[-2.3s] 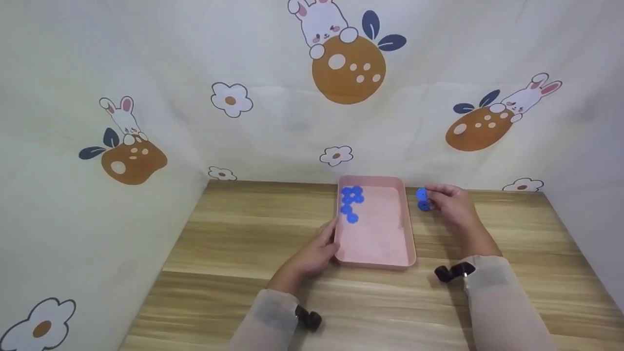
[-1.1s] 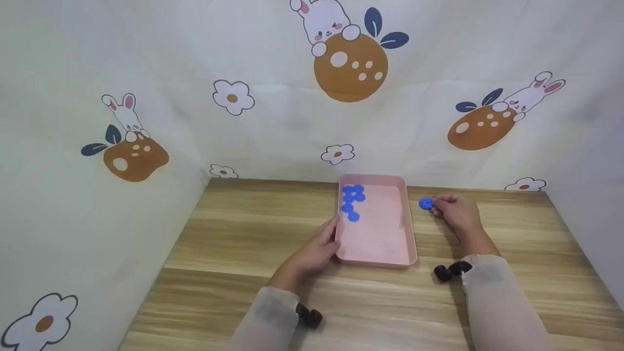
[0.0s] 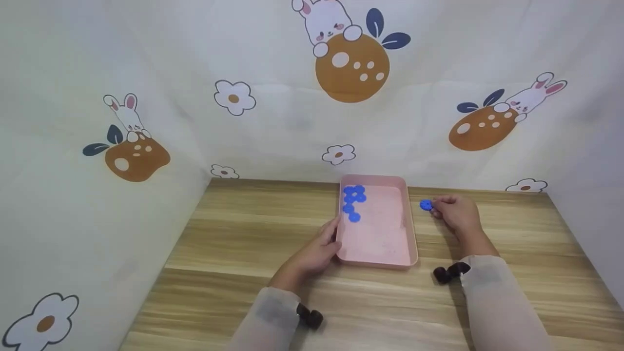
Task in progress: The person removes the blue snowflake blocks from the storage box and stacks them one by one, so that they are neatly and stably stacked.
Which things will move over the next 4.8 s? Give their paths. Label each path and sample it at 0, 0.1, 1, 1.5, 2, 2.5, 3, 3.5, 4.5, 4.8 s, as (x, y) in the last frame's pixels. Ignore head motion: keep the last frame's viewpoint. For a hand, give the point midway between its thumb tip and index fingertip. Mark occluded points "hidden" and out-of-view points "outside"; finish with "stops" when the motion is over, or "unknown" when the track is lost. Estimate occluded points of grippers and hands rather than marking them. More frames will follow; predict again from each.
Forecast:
right hand: (429, 204) (428, 204) (430, 198) (405, 183) (373, 178) (365, 181) (358, 192) (356, 200) stops

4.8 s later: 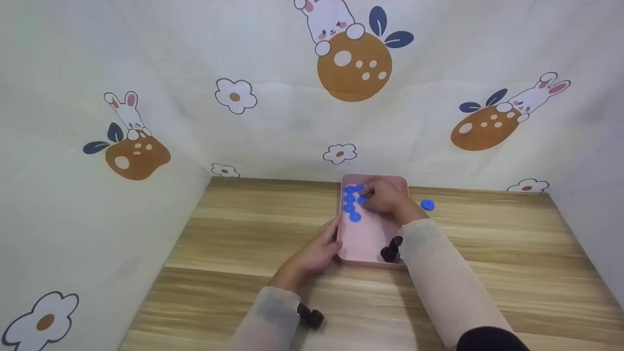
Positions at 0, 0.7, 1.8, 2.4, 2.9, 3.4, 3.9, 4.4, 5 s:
blue snowflake block: (362, 200) (362, 197) (367, 182) (406, 182) (429, 189) (430, 200) stops
right hand: (358, 204) (360, 200) (368, 181) (406, 181) (429, 188) (433, 198) (432, 201) stops

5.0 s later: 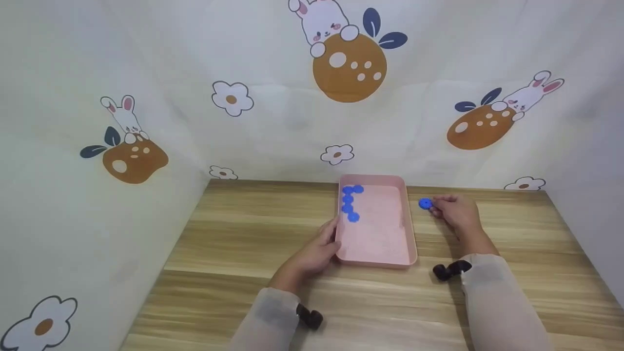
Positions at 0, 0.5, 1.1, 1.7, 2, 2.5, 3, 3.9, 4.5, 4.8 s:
right hand: (429, 203) (426, 195) (398, 185) (368, 177) (360, 178) (357, 187) (357, 192) (356, 195) (359, 188) (357, 182)

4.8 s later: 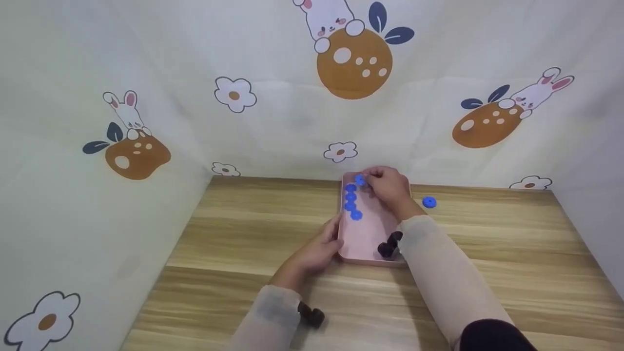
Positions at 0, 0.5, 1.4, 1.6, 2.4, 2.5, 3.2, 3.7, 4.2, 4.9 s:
blue snowflake block: (360, 180) (373, 171) (432, 187) (436, 192) (429, 200) stops
right hand: (360, 179) (375, 170) (432, 186) (436, 192) (432, 199) (432, 200) (431, 201) (432, 199) (426, 187) (383, 172)

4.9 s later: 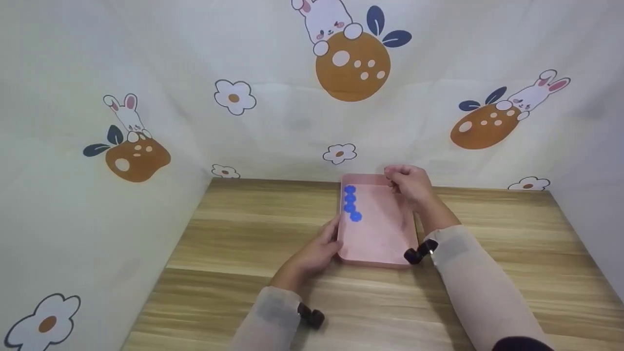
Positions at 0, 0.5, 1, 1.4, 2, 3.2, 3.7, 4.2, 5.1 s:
blue snowflake block: (356, 216) (356, 216) (356, 216) (356, 216) (355, 216) (356, 215) (354, 211) (355, 191) (422, 186)
right hand: (382, 174) (362, 177) (349, 194) (350, 208) (352, 219) (352, 219) (350, 206) (354, 189) (421, 185)

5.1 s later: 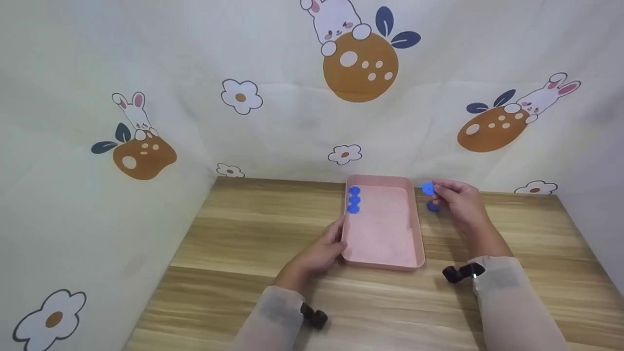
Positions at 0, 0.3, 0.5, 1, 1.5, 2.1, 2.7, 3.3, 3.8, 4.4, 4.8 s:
blue snowflake block: (428, 188) (437, 194) (437, 197) (435, 202) stops
right hand: (426, 187) (437, 192) (438, 196) (437, 201) (436, 202) (437, 203) (437, 202) (437, 196) (408, 187) (376, 179) (364, 179)

